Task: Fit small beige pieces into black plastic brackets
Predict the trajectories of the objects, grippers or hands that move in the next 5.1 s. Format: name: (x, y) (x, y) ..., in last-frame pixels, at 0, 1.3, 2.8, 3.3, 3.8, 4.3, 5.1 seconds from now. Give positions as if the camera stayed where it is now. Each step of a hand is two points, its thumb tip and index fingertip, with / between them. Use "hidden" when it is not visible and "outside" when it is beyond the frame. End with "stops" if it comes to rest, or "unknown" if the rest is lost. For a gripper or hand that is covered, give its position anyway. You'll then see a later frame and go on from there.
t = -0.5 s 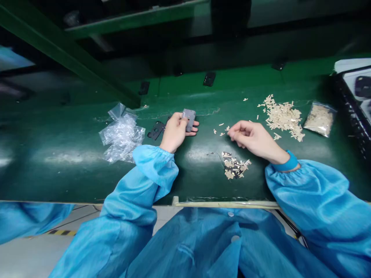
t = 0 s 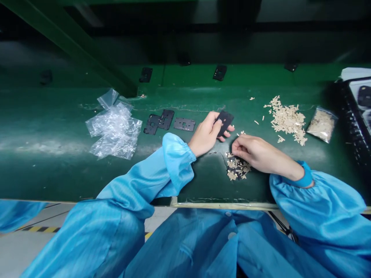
small beige piece: hidden (238, 141) (231, 134) stops
left hand: (224, 119)/(224, 121) (236, 139)/(228, 131) (231, 131)/(227, 122) (229, 132)/(226, 124) (229, 132)/(227, 124) (226, 131)/(224, 122) (231, 131)/(227, 124)
right hand: (233, 150)/(236, 155) (238, 137)/(238, 143) (231, 135)/(232, 136) (233, 138)/(233, 141) (234, 138)/(234, 139) (237, 137)/(236, 136) (234, 133)/(231, 134)

